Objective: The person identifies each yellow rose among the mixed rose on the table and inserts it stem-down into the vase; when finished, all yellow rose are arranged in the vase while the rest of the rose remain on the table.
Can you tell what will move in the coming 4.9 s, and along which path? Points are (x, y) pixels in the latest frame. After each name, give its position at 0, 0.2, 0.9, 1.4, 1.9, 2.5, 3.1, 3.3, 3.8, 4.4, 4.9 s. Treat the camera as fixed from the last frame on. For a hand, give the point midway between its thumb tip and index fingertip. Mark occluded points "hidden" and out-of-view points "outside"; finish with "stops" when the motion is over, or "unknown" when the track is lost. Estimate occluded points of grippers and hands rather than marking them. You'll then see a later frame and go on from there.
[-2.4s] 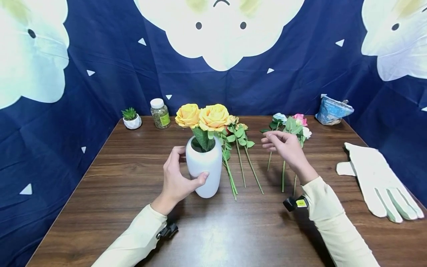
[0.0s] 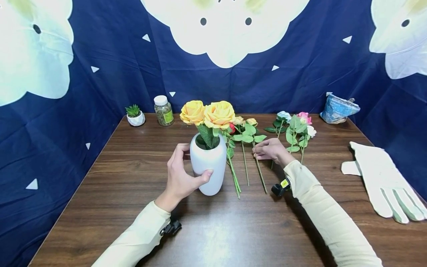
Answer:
yellow rose: (252, 123) (256, 122) (263, 120) (268, 120) (272, 118) (290, 114) (308, 117) (316, 119) (330, 123) (340, 124) (346, 112)
right hand: (248, 150) (251, 149) (256, 147) (258, 147) (260, 145) (269, 140) (278, 135) (282, 133) (289, 131) (296, 129) (301, 124)

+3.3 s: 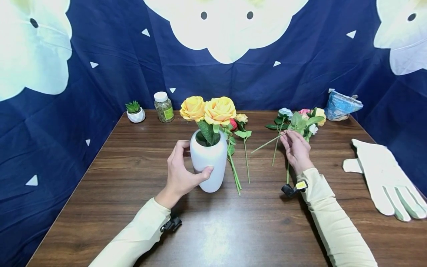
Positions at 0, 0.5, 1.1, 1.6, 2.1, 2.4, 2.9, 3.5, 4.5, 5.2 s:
yellow rose: (318, 116) (332, 120) (343, 121) (349, 109) (356, 102) (358, 102) (362, 92) (363, 88) (363, 80) (365, 84)
right hand: (284, 130) (291, 129) (298, 126) (303, 121) (305, 116) (304, 113) (305, 107) (304, 105) (297, 105) (288, 110)

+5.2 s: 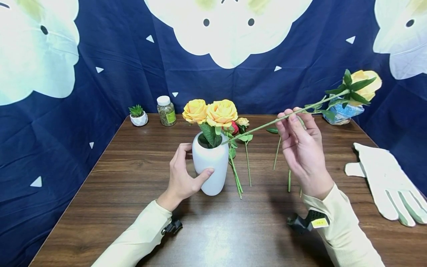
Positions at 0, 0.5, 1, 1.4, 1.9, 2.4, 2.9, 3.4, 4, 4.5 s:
yellow rose: (363, 87) (365, 87) (371, 86) (369, 86) (383, 79) (302, 91) (260, 76) (257, 104) (252, 105) (252, 105)
right hand: (288, 112) (286, 113) (283, 114) (278, 116) (272, 117) (231, 132) (219, 129) (223, 142) (267, 127) (266, 132)

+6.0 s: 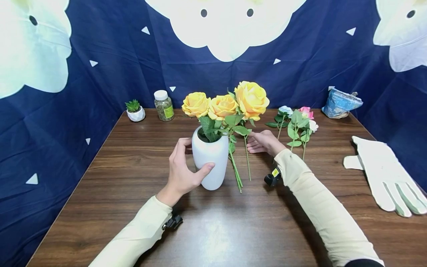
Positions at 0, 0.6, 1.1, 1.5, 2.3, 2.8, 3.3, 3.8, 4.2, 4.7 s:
yellow rose: (245, 125) (245, 126) (246, 124) (249, 124) (257, 123) (288, 99) (305, 100) (321, 104) (346, 102) (358, 104)
right hand: (243, 138) (238, 143) (240, 142) (242, 142) (249, 134) (264, 126) (274, 122) (284, 121) (296, 118) (301, 115)

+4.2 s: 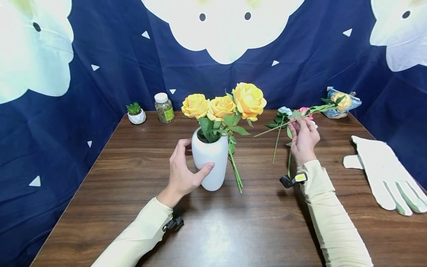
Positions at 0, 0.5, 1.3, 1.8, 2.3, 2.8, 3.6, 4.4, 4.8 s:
yellow rose: (341, 102) (351, 103) (370, 97) (382, 85) (396, 67) (413, 54) (406, 54) (406, 58) (393, 43)
right hand: (294, 118) (299, 115) (310, 106) (315, 98) (320, 95) (325, 96) (300, 108) (278, 116) (265, 109)

